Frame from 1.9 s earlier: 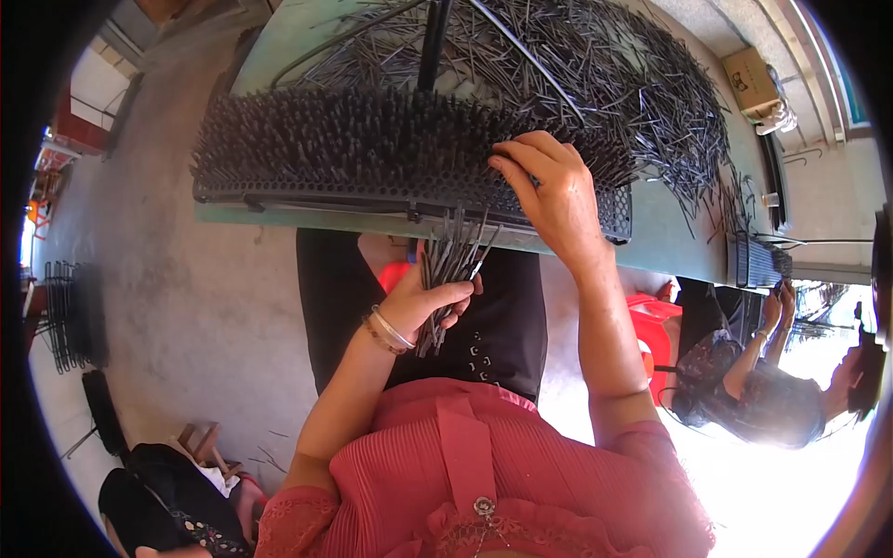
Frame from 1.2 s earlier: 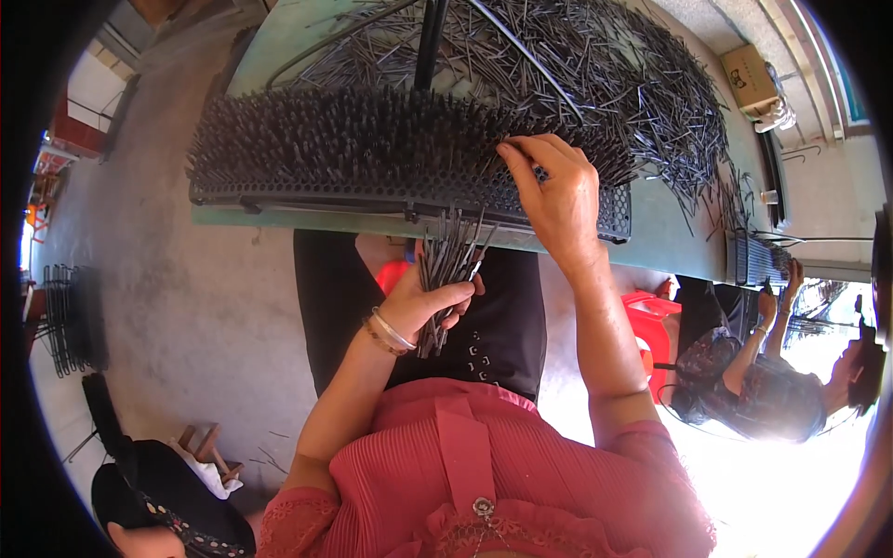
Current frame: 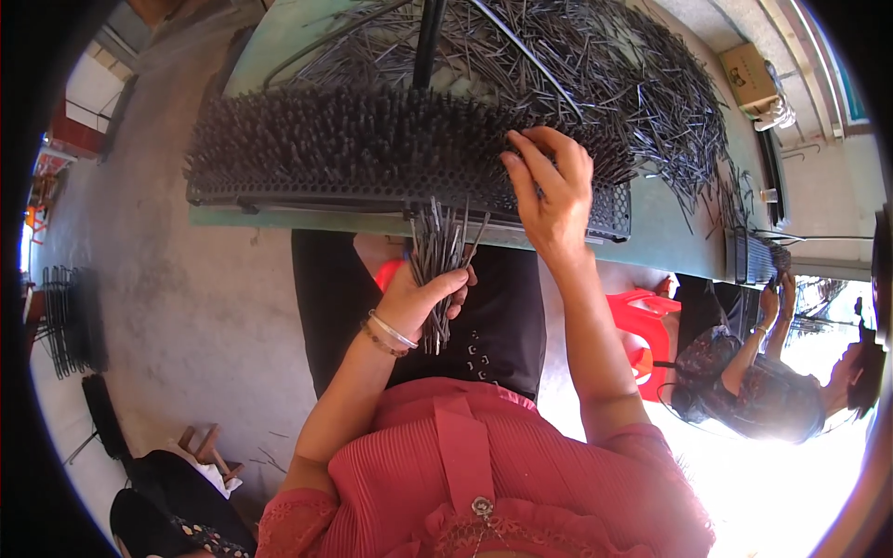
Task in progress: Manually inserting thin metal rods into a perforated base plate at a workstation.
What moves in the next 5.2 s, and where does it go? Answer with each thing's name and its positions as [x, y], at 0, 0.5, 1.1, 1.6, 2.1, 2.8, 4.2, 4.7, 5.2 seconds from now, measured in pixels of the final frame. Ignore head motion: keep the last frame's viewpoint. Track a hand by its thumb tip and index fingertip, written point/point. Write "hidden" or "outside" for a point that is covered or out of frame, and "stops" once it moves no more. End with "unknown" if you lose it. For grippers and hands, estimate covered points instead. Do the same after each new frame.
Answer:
bundle of thin dark metal rods: [437, 265] [436, 273] [425, 267] [432, 276] [433, 278] [434, 272] [427, 267] [426, 266] [416, 269]
small pinch of thin metal rods: hidden hidden hidden hidden hidden hidden hidden [451, 234] [459, 146]
left hand: [463, 275]/[469, 270] [462, 285]/[471, 260] [453, 278]/[459, 255] [458, 289]/[462, 260] [461, 291]/[466, 261] [462, 284]/[470, 254] [454, 272]/[458, 257] [456, 283]/[460, 268] [447, 283]/[451, 246]
right hand: [510, 159]/[514, 139] [481, 197]/[480, 205] [465, 141]/[466, 125] [450, 165]/[442, 132] [447, 164]/[438, 142] [499, 168]/[489, 160] [479, 165]/[486, 154] [456, 217]/[453, 212] [467, 140]/[466, 124]

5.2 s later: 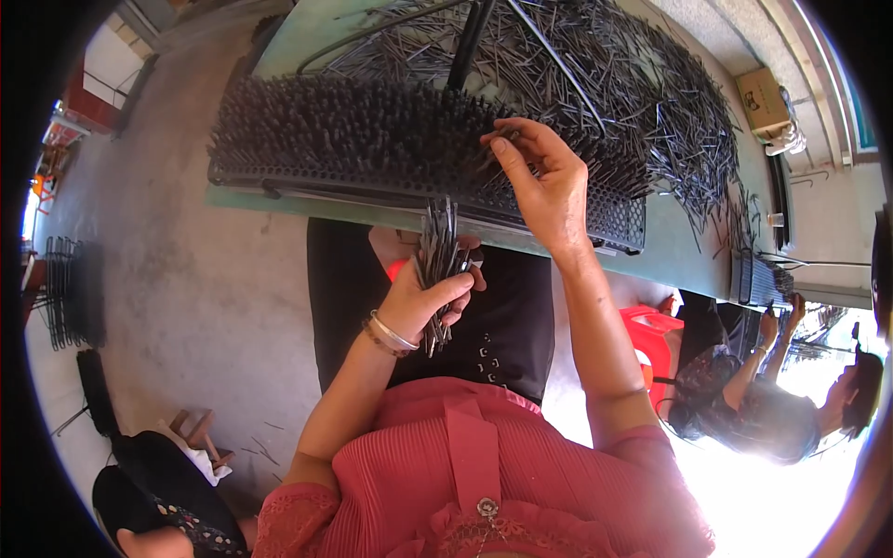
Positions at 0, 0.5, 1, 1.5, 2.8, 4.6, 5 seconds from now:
bundle of thin dark metal rods: [438, 265] [441, 267] [443, 268] [444, 271] [448, 272] [474, 287] [461, 276]
right hand: [500, 143]/[499, 127] [491, 148]/[491, 127] [481, 159]/[481, 138] [468, 168]/[465, 146] [475, 162]/[460, 136] [492, 236]/[486, 237] [529, 177]/[520, 174]

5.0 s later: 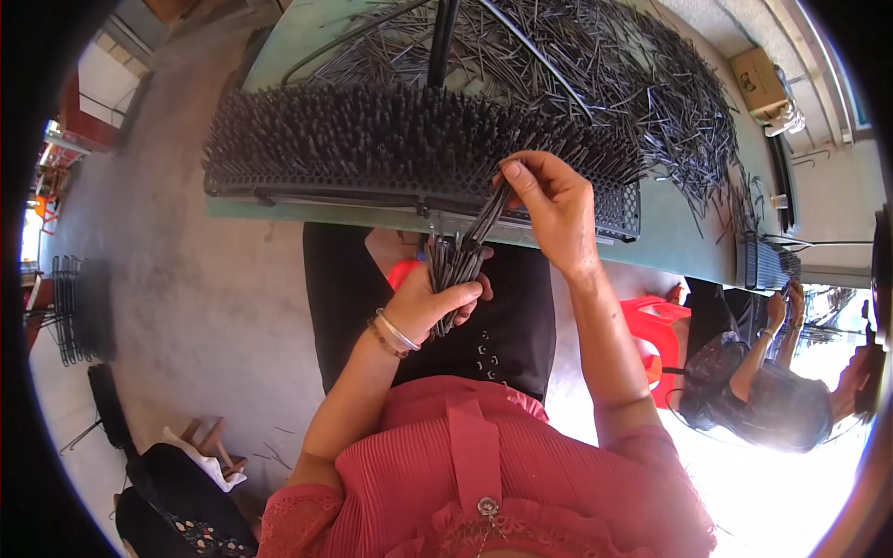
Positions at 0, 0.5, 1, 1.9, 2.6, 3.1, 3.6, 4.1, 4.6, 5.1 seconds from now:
bundle of thin dark metal rods: [452, 272] [444, 272] [443, 267] [433, 267] [435, 265] [440, 265] [439, 266] [438, 267] [442, 272] [444, 273]
small pinch of thin metal rods: hidden hidden hidden hidden [484, 230] [503, 161] [489, 159] [484, 165] [503, 155] [506, 152]
left hand: [477, 291]/[487, 263] [465, 271]/[471, 263] [466, 267]/[468, 266] [456, 269]/[465, 260] [461, 264]/[470, 255] [470, 270]/[477, 261] [467, 271]/[476, 259] [466, 273]/[474, 258] [468, 281]/[478, 266] [470, 280]/[477, 265]
right hand: [512, 168]/[504, 166] [470, 210]/[463, 209] [474, 232]/[473, 222] [466, 149]/[473, 134] [496, 197]/[493, 193] [520, 138]/[522, 131] [484, 157]/[490, 146] [485, 165]/[490, 151] [487, 150]/[491, 138] [494, 144]/[494, 133]

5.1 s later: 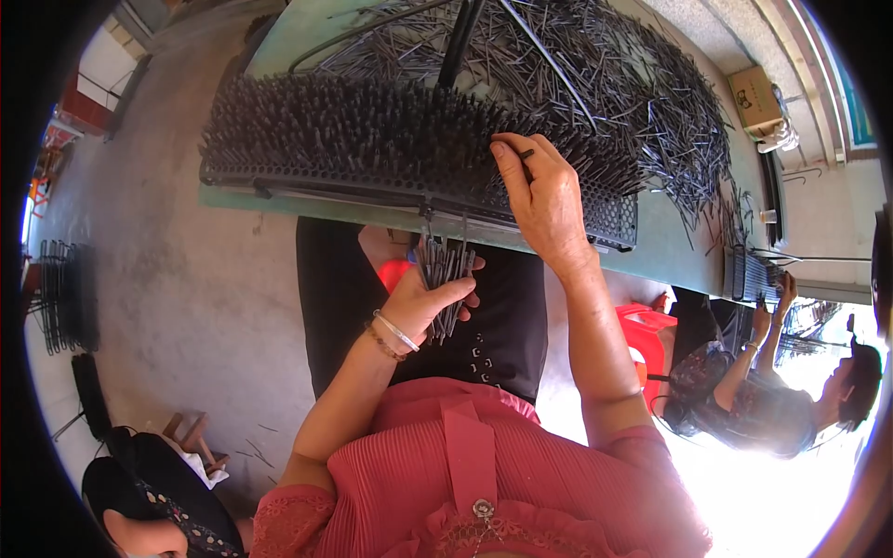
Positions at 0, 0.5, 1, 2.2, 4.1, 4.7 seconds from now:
left hand: [470, 283]/[477, 269] [466, 290]/[472, 269] [468, 288]/[474, 265] [459, 269]/[467, 259] [456, 268]/[465, 261] unknown
right hand: [504, 150]/[504, 139] [500, 152]/[505, 135] [491, 185]/[496, 171] [457, 179]/[462, 163] [496, 146]/[495, 130] [489, 142]/[494, 126]

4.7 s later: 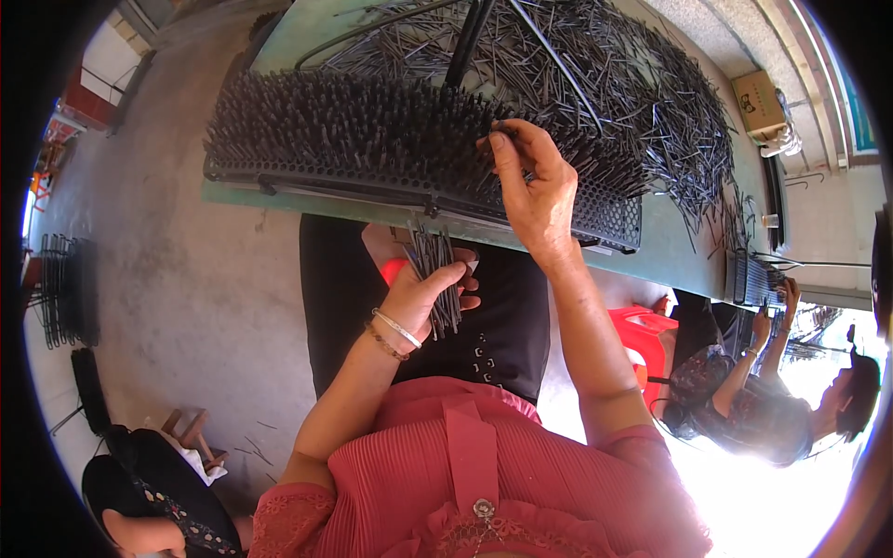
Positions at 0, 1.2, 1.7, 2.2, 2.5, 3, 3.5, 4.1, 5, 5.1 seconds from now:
bundle of thin dark metal rods: hidden [437, 270] [437, 268] [440, 270] [441, 270] [445, 274] [453, 277] [464, 281] [512, 252] [518, 252]
right hand: [497, 142]/[502, 126] [488, 158]/[491, 141] [481, 167]/[484, 155] [480, 175]/[485, 147] [467, 155]/[469, 135] [473, 165]/[480, 155] [475, 173]/[468, 153] [486, 251]/[481, 252] [623, 169]/[614, 160] [625, 153]/[621, 142]

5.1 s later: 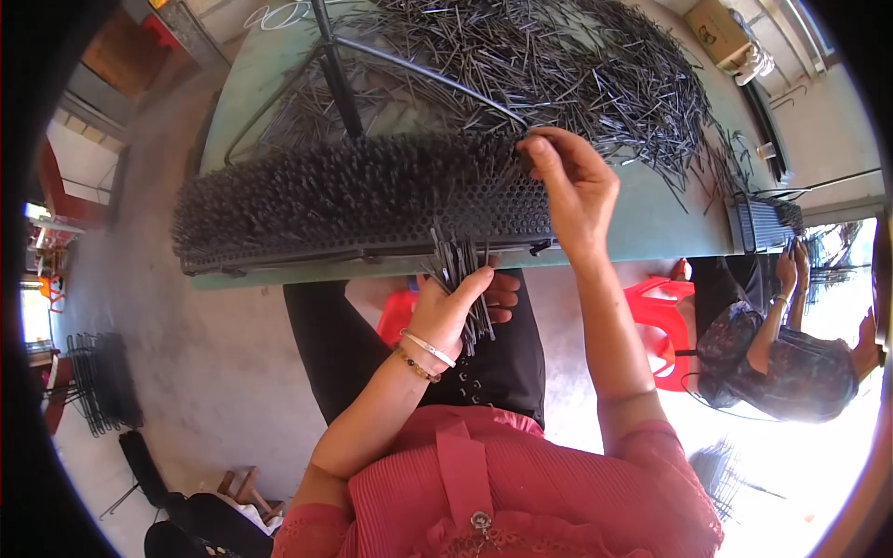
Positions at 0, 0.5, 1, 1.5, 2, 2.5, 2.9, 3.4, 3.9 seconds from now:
bundle of thin dark metal rods: [460, 278] [454, 283] [449, 287] [449, 288] [450, 286] [442, 281] [457, 278] [450, 285] [448, 274]
left hand: [487, 273]/[497, 266] [478, 286]/[487, 276] [471, 288]/[477, 275] [472, 289]/[481, 275] [473, 290]/[484, 277] [467, 282]/[475, 265] [484, 278]/[496, 265] [470, 285]/[479, 275] [474, 284]/[484, 275]
right hand: [535, 142]/[531, 130] [506, 144]/[510, 134] [504, 151]/[512, 140] [500, 154]/[509, 142] [477, 175]/[478, 157] [475, 219]/[480, 211] [491, 167]/[505, 131] [458, 182]/[460, 160] [475, 249]/[481, 242]

